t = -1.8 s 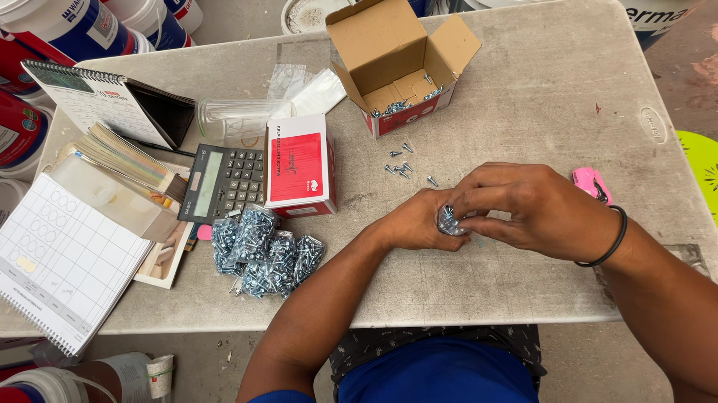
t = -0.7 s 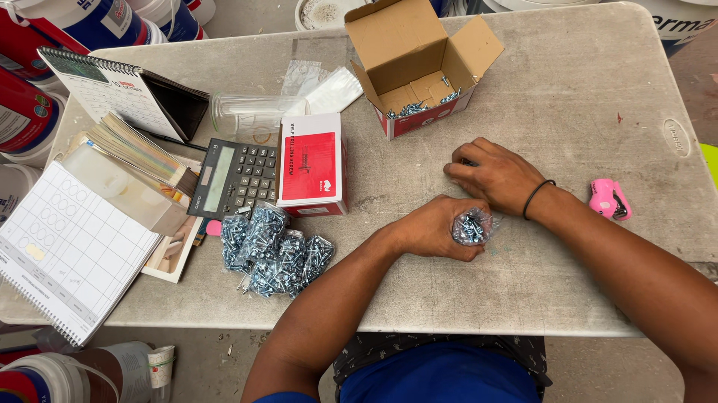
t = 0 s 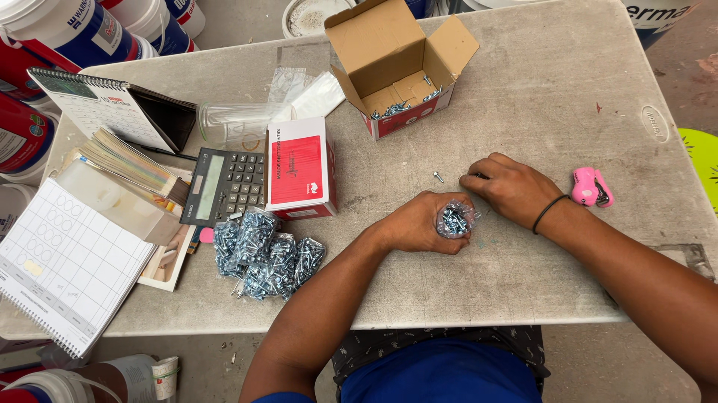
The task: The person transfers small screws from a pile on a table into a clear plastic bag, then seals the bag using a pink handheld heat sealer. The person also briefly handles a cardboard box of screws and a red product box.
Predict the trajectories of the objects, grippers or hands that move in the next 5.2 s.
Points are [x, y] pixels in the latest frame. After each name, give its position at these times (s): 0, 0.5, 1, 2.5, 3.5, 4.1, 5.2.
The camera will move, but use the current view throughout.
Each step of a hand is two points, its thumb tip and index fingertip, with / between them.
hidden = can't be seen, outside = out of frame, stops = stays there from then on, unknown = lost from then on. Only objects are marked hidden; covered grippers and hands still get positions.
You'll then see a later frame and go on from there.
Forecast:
clear plastic bag of screws: [454, 219] [454, 219] [452, 221] [461, 230] [453, 211] [450, 194] [449, 196]
single small screw: [438, 176] [438, 176] [438, 176] [464, 182] hidden hidden hidden
left hand: [466, 245]/[471, 225] [467, 247]/[470, 225] [463, 247]/[468, 229] [468, 256]/[473, 232] [471, 243]/[477, 192] [475, 219]/[461, 187] [470, 215]/[461, 178]
right hand: [473, 186]/[471, 186] [483, 190]/[478, 186] [480, 221]/[459, 206] [472, 185]/[468, 182] [468, 195]/[483, 193] [474, 175]/[486, 154] [473, 208]/[479, 201]

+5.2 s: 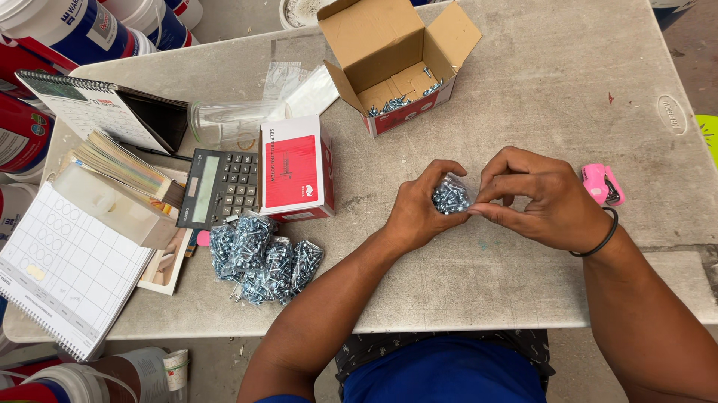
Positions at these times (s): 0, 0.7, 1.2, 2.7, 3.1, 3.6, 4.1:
left hand: [471, 216]/[462, 178] [470, 211]/[456, 158] [464, 201]/[453, 168] [451, 178]/[442, 177] [451, 173]/[442, 178] [460, 178]/[454, 169] [456, 170]/[449, 169]
right hand: [474, 212]/[479, 205] [454, 207]/[450, 185] [463, 189]/[464, 190] [472, 166]/[472, 167] [465, 173]/[469, 172] [471, 164]/[472, 162] [455, 181]/[457, 176]

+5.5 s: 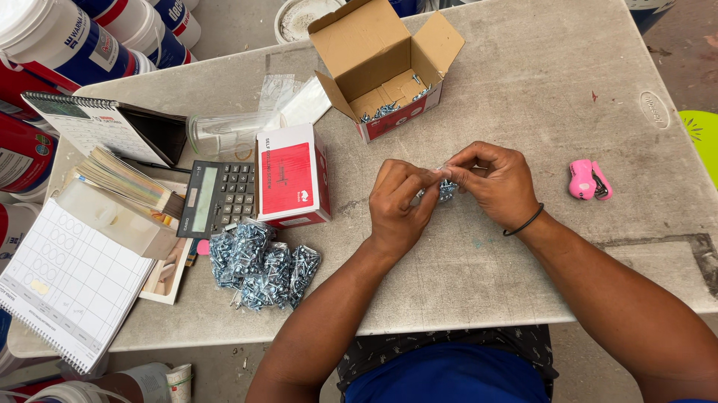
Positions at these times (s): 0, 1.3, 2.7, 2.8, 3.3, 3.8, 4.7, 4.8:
clear plastic bag of screws: [444, 188] [445, 191] [450, 198] stops
left hand: [437, 175]/[441, 178] [440, 181]/[443, 180] [445, 191]/[447, 186] [446, 189]/[448, 185] [448, 186]/[444, 203] [451, 190]/[445, 205] [443, 189]/[446, 182] [443, 187]/[445, 181]
right hand: [445, 170]/[450, 163] [443, 195]/[442, 166] [455, 190]/[449, 182] [458, 191]/[449, 181] [461, 184]/[454, 179] [457, 190]/[451, 180] [455, 182]/[454, 178] [455, 182]/[454, 179]

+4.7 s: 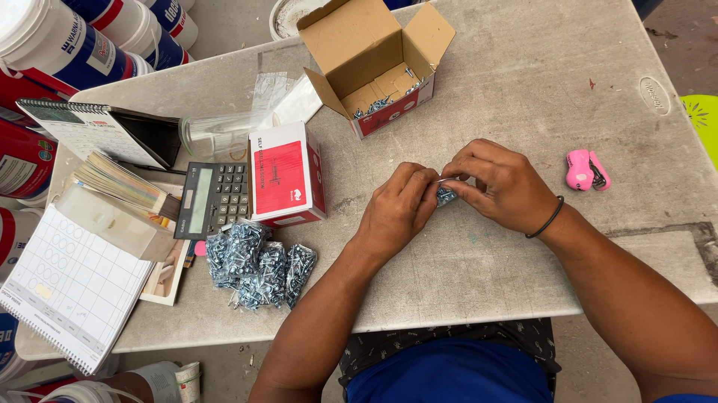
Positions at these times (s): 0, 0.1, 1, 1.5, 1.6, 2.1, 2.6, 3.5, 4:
clear plastic bag of screws: [444, 193] [446, 192] [446, 187] [443, 187] [443, 187] [440, 188] [431, 188] [423, 189] [427, 193]
small pink stapler: [586, 170] [586, 170] [586, 170] [574, 164] [559, 162] [479, 155] [451, 171] [444, 171] [444, 175]
right hand: [446, 177]/[445, 173] [446, 177]/[445, 174] [487, 150]/[490, 127] [548, 182]/[587, 160] [547, 182]/[562, 156] [500, 177]/[494, 128] [467, 195]/[464, 151] [451, 189]/[452, 149] [444, 196]/[451, 157]

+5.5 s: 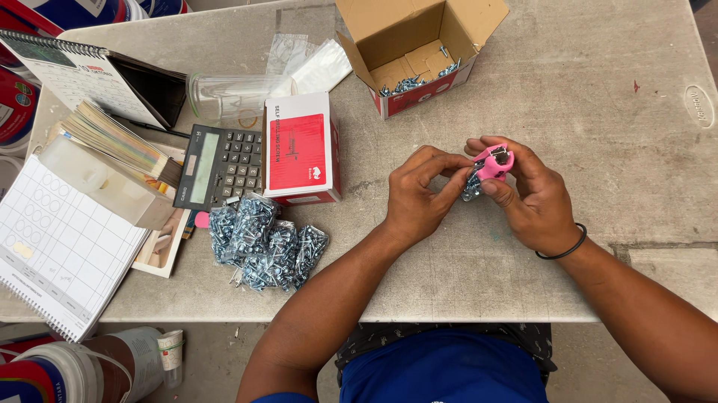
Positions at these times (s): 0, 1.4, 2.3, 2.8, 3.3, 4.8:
clear plastic bag of screws: [472, 184] [407, 126] [398, 118] stops
small pink stapler: [494, 162] [511, 157] [456, 192] [427, 214] [430, 210] [407, 240]
sealed packet of screws: [310, 250] [310, 250] [310, 250] [310, 250] [310, 250] [330, 227]
sealed packet of screws: [283, 252] [283, 252] [283, 252] [283, 252] [283, 252] [305, 234]
sealed packet of screws: [257, 271] [257, 271] [257, 271] [257, 271] [257, 271] [274, 250]
left hand: [470, 167]/[472, 162] [392, 114]/[395, 111] [423, 177]/[395, 150] [430, 236]/[412, 202] [392, 208]/[408, 200] [314, 273]/[294, 258]
right hand: [480, 182]/[485, 144] [520, 150]/[508, 132] [457, 197]/[456, 169] [429, 211]/[419, 188] [433, 200]/[414, 192] [411, 254]/[401, 240]

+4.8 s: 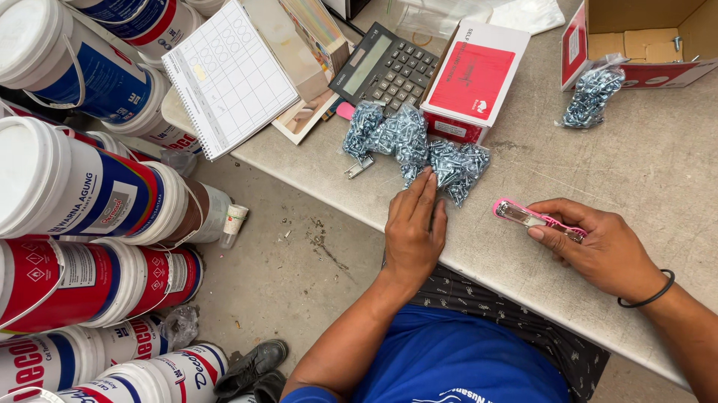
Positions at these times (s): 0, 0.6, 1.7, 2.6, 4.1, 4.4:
small pink stapler: [536, 219] [552, 222] [651, 198] [636, 205] [632, 192] [637, 189]
strip of metal staples: [359, 168] [388, 176] [608, 196] [614, 208] [611, 199] [611, 199]
sealed packet of screws: [412, 163] [420, 178] stops
left hand: [440, 199]/[435, 176] [383, 189]/[375, 182] [591, 208]/[593, 191] [605, 216]/[607, 195] [596, 209]/[594, 204] [589, 208]/[589, 206]
right hand: [534, 234]/[527, 217] [547, 236]/[540, 219] [625, 225]/[632, 192] [616, 202]/[633, 197] [602, 203]/[618, 188] [601, 209]/[617, 191]

